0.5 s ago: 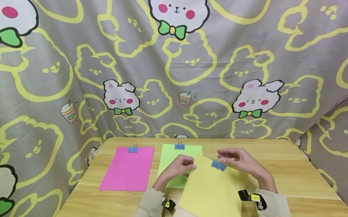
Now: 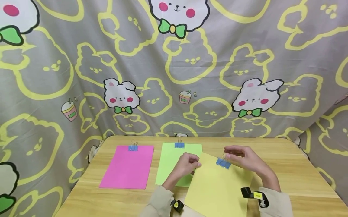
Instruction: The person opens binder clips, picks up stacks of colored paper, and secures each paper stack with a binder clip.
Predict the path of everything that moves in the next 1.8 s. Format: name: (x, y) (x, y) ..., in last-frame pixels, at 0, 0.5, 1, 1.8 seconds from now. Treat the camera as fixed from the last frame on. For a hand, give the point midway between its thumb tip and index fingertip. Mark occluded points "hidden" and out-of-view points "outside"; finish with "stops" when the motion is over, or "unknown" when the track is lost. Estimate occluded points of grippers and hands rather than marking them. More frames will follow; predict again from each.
yellow paper stack with blue binder clip: (219, 187) (225, 177) (232, 169) (234, 171)
left hand: (202, 166) (206, 157) (212, 155) (208, 154)
right hand: (227, 153) (242, 149) (250, 152) (248, 156)

